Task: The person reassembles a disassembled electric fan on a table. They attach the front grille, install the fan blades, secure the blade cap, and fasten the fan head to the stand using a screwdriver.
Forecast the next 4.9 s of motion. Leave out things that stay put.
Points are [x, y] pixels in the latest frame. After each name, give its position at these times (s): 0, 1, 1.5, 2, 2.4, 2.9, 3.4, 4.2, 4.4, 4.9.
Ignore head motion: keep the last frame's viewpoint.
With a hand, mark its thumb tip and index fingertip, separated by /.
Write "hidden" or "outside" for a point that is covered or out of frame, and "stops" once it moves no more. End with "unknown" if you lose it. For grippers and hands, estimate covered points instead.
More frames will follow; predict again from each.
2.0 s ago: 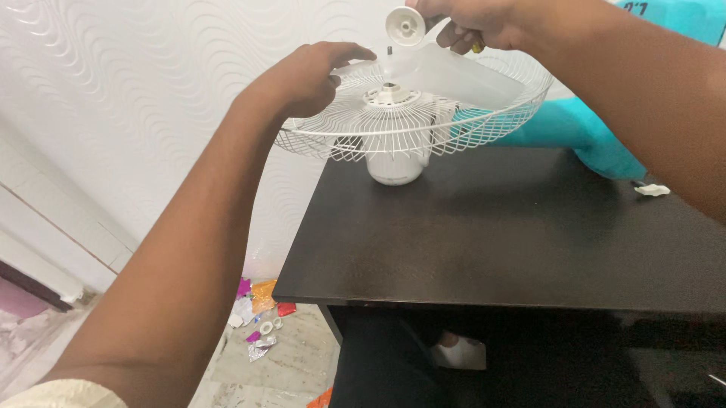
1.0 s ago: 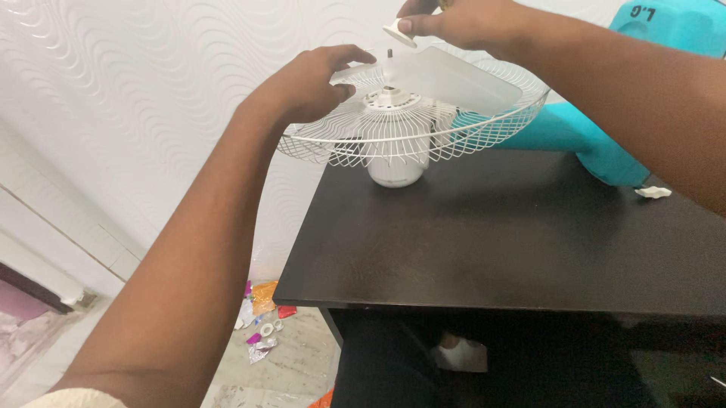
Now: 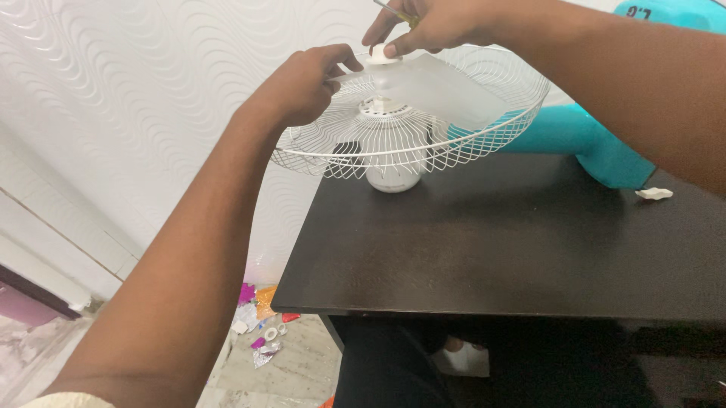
small yellow-handled screwdriver: [406, 17] [391, 14] [402, 16] [392, 26] [398, 25] [407, 22] [420, 26] stops
left hand: [333, 83]/[354, 70] [332, 84]/[353, 71] [331, 84]/[353, 70] [333, 85]/[354, 70] [336, 85]/[354, 72] [364, 61]/[359, 58] [365, 67]/[370, 50] [364, 68]/[375, 42] [360, 68]/[366, 38] [358, 69]/[368, 42]
right hand: [387, 58]/[377, 42] [380, 60]/[375, 45] [390, 58]/[372, 49] [367, 60]/[397, 42] [378, 46]/[401, 48] [377, 72]/[393, 42] [391, 78]/[407, 54] [392, 79]/[407, 47] [392, 78]/[422, 54] [390, 79]/[417, 52]

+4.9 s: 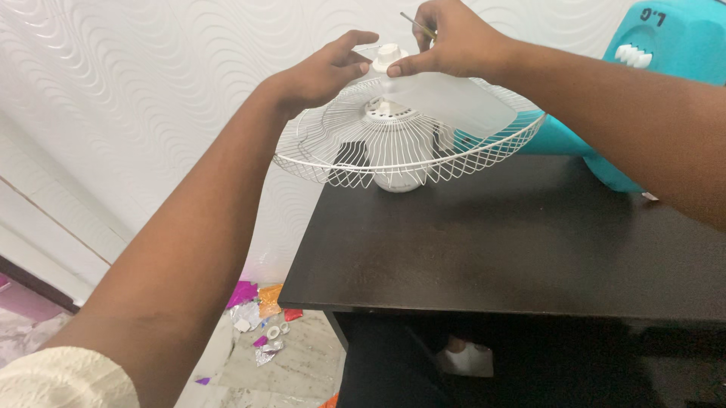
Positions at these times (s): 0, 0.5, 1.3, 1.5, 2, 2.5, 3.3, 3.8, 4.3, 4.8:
small yellow-handled screwdriver: [425, 29] [424, 31] [423, 27] [423, 27] [403, 24] [399, 16] [401, 20] [397, 18] [404, 9] [399, 12]
left hand: [364, 69]/[373, 42] [363, 69]/[373, 45] [363, 69]/[371, 30] [362, 67]/[371, 30] [363, 67]/[370, 32] [367, 65]/[370, 26] [365, 65]/[369, 27] [365, 65]/[369, 28] [365, 64]/[372, 39] [369, 62]/[375, 42]
right hand: [396, 79]/[423, 51] [393, 80]/[418, 48] [391, 80]/[421, 45] [392, 80]/[412, 40] [381, 68]/[394, 46] [395, 62]/[395, 42] [389, 61]/[395, 40] [398, 61]/[385, 47] [397, 52]/[392, 37] [381, 55]/[395, 37]

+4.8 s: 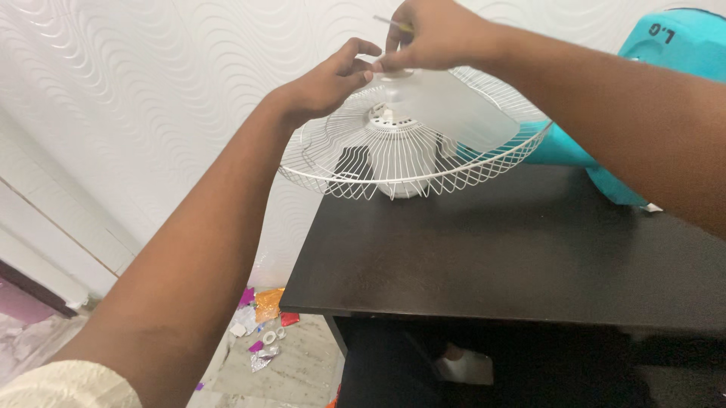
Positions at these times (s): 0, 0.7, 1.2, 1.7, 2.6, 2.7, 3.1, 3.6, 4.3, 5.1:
white round blade cap: [394, 69] [388, 73] [385, 82] [390, 81] [392, 76] [392, 77] [392, 74] [393, 73] [390, 75] [388, 70]
small yellow-handled screwdriver: [402, 26] [408, 39] [410, 45] [408, 53] [398, 40] [395, 43] [399, 45] [395, 50] [394, 48] [405, 45]
left hand: [372, 74]/[378, 54] [367, 83]/[379, 68] [370, 83]/[379, 75] [372, 86]/[388, 76] [392, 111]/[385, 70] [392, 110]/[384, 72] [390, 107]/[388, 71] [394, 106]/[389, 69] [391, 101]/[385, 68] [386, 100]/[382, 66]
right hand: [384, 67]/[398, 49] [377, 85]/[393, 44] [391, 78]/[396, 52] [386, 86]/[398, 71] [390, 81]/[412, 64] [388, 79]/[408, 67] [389, 78]/[391, 64] [386, 81]/[413, 65] [383, 80]/[413, 61] [386, 60]/[386, 44]

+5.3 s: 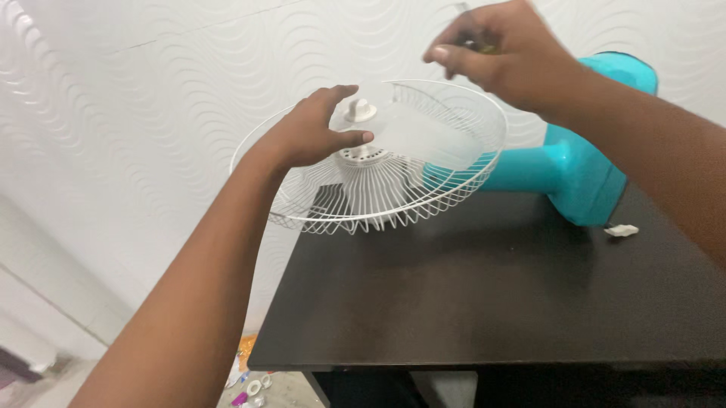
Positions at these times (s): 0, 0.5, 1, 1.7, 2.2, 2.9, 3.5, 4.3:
teal and white table fan: [417, 172] [442, 175] [442, 175] [431, 186] [443, 234] [478, 399] [396, 261] [432, 234]
small yellow-handled screwdriver: [479, 36] [659, 233] [690, 182] [685, 182] [680, 181] [672, 309] [516, 268] [529, 106]
white wing knob screw: [622, 230] [622, 230] [657, 193] hidden hidden [697, 364] [518, 292] hidden
left hand: [372, 139]/[356, 92] [546, 259]/[537, 230] [267, 227]/[276, 231] [284, 204]/[253, 188] [213, 194]/[249, 188] [448, 334]/[450, 318] [224, 280]/[290, 266] [230, 186]/[288, 190]
right hand: [445, 64]/[439, 58] [619, 245]/[633, 222] [652, 193]/[662, 201] [590, 119]/[576, 125] [672, 158]/[643, 168] [643, 271]/[612, 279] [495, 269]/[512, 244] [501, 129]/[506, 120]

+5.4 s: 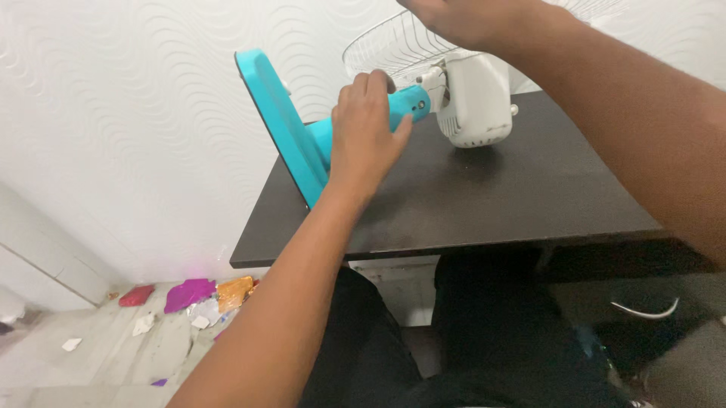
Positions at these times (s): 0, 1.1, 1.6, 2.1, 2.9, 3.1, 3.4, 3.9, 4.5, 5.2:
small yellow-handled screwdriver: hidden [398, 214] [436, 147] [424, 128] [418, 124] [414, 108] [440, 160] [425, 121] [424, 130] [420, 128]
white wing knob screw: hidden [369, 190] [416, 146] [412, 123] [412, 116] [412, 115] [412, 114] [417, 114] [413, 113] [411, 114]
left hand: [410, 112]/[392, 85] [392, 145]/[382, 112] [393, 153]/[388, 109] [394, 151]/[385, 111] [393, 147]/[382, 116] stops
right hand: outside/[420, 5] [362, 206]/[360, 179] [416, 160]/[419, 141] [414, 130]/[414, 119] [405, 130]/[419, 114] [403, 99]/[424, 111] [411, 103]/[407, 135] [410, 123]/[428, 115] [411, 130]/[432, 114] [406, 124]/[429, 108]

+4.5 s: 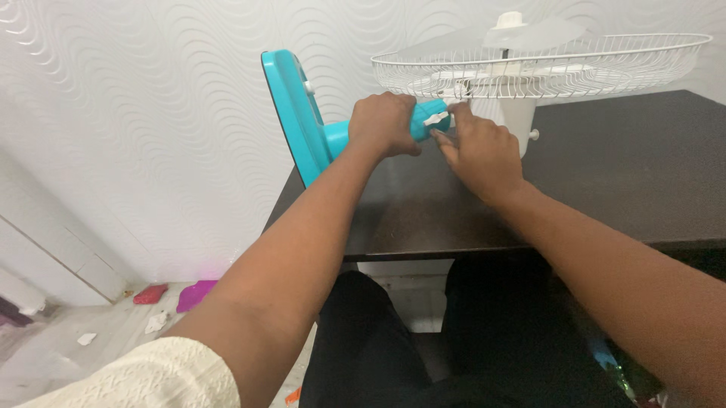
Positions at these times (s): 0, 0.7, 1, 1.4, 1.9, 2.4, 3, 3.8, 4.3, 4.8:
small yellow-handled screwdriver: [447, 136] [444, 134] [438, 118] [462, 166] [459, 155] [457, 162] [448, 149] [441, 134] [451, 159] [457, 145]
right hand: [433, 135]/[456, 120] [429, 129]/[454, 114] [433, 115]/[453, 118] [448, 113]/[440, 131] [435, 105]/[437, 136] [424, 106]/[431, 134] [429, 111]/[426, 145] [416, 137]/[443, 139] [430, 154]/[444, 136] [436, 154]/[451, 134]

